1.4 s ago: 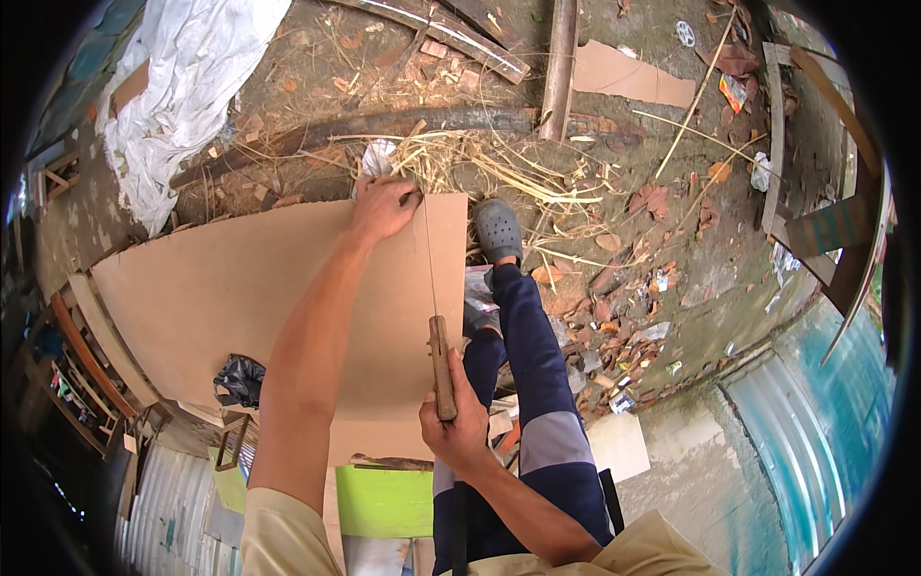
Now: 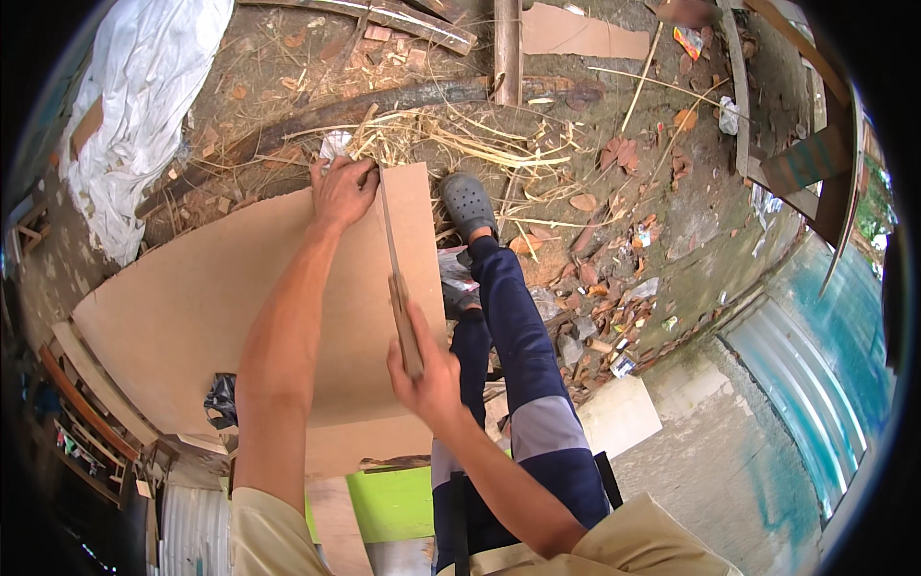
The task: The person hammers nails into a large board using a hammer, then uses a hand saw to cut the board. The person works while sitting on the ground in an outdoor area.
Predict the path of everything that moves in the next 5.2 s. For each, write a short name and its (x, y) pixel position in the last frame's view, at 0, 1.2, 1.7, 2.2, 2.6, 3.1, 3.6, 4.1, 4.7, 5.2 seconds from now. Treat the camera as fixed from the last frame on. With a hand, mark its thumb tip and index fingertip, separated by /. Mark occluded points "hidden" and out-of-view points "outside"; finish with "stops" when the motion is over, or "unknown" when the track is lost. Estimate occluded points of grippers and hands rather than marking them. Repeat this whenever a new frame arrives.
hand saw with wooden handle: (397, 282) (406, 284) (408, 270) (400, 238) (395, 241) (401, 243) (403, 247) (415, 285) (391, 239) (391, 206)
right hand: (395, 343)/(417, 296) (406, 345)/(428, 301) (412, 318)/(432, 277) (400, 292)/(422, 248) (396, 298)/(414, 254) (402, 297)/(421, 257) (403, 305)/(421, 269) (416, 344)/(435, 305) (392, 299)/(407, 249) (389, 258)/(408, 214)

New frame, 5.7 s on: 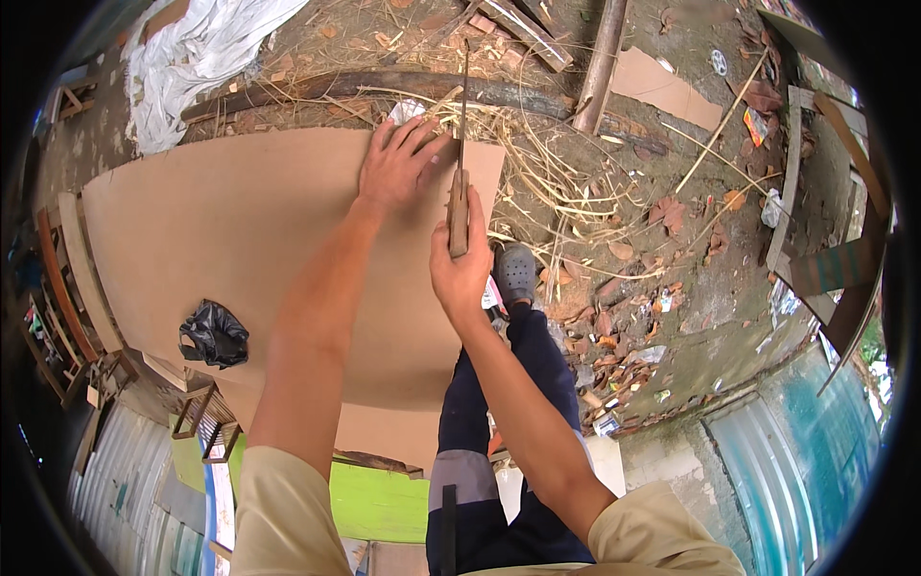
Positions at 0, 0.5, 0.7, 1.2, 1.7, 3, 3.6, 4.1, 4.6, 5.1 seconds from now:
hand saw with wooden handle: (460, 173) (455, 179) (457, 179) (462, 179) (468, 169) (441, 259) (457, 206) (456, 206) (439, 321) (442, 319)
left hand: (432, 162)/(445, 135) (430, 160)/(440, 131) (429, 160)/(442, 132) (435, 156)/(442, 130) (449, 148)/(451, 122) (450, 135)/(449, 122) (453, 134)/(449, 124) (450, 133)/(445, 122) (454, 129)/(451, 115) (494, 130)/(479, 115)
right hand: (443, 226)/(473, 188) (432, 238)/(466, 197) (435, 239)/(468, 196) (447, 234)/(474, 197) (452, 228)/(479, 190) (423, 313)/(456, 275) (441, 261)/(470, 223) (431, 263)/(467, 220) (421, 377)/(453, 339) (425, 376)/(458, 340)

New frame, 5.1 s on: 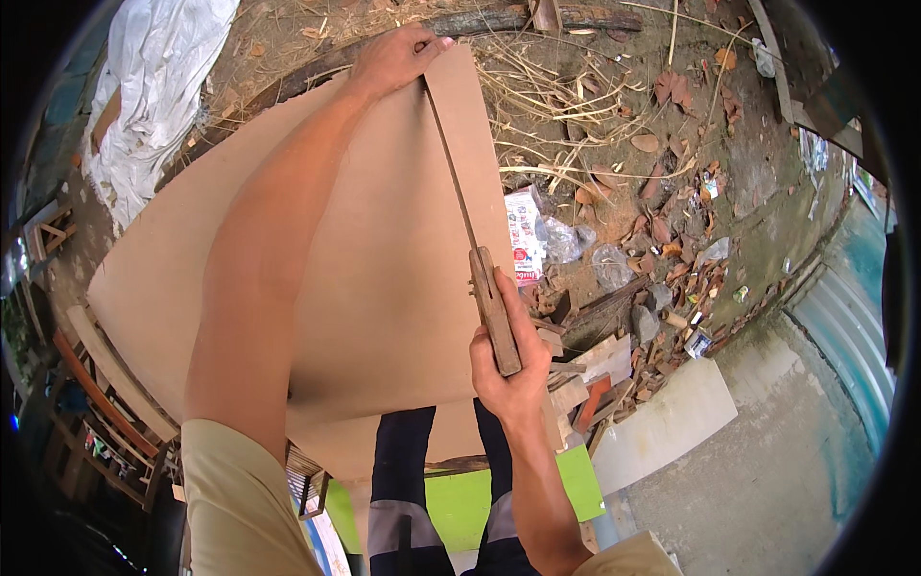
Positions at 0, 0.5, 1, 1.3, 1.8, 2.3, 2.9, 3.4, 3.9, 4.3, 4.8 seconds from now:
hand saw with wooden handle: (478, 252) (467, 218) (454, 173) (441, 129) (444, 129) (481, 280) (464, 211) (432, 109) (483, 270) (478, 251) (453, 185)
left hand: (452, 47)/(433, 47) (456, 49)/(433, 53) (454, 48)/(430, 52) (435, 44)/(421, 44) (411, 74)/(421, 49) (408, 75)/(420, 48) (407, 69)/(421, 45) (405, 71)/(418, 47) stops
right hand: (484, 334)/(507, 271) (474, 294)/(492, 229) (456, 245)/(474, 182) (441, 181)/(456, 127) (448, 193)/(465, 138) (489, 354)/(508, 291) (476, 289)/(488, 224) (432, 154)/(447, 108) (489, 352)/(510, 286) (487, 325)/(501, 263) (458, 260)/(471, 199)

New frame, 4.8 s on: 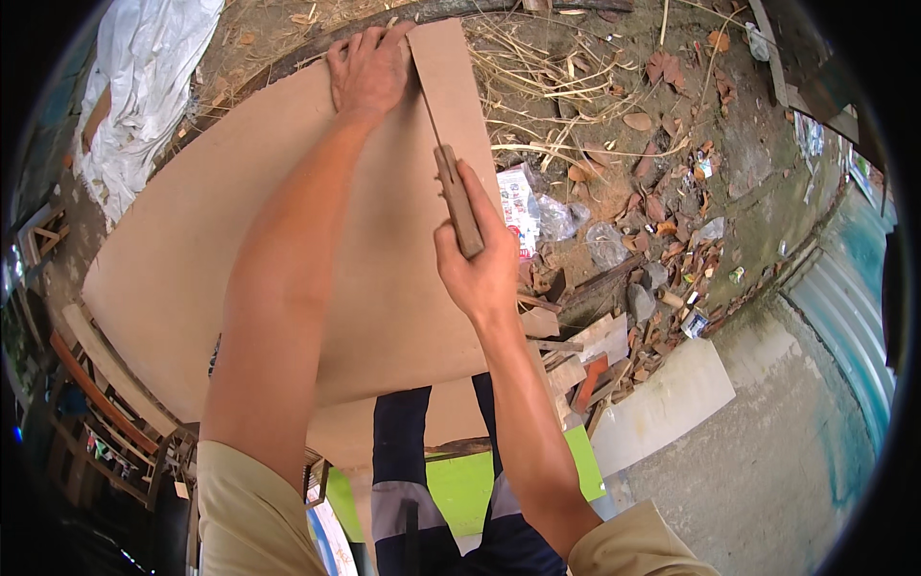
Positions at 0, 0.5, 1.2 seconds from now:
hand saw with wooden handle: (445, 153) (483, 276) (447, 156)
right hand: (451, 227)/(463, 166) (492, 354)/(509, 293) (449, 232)/(469, 167)

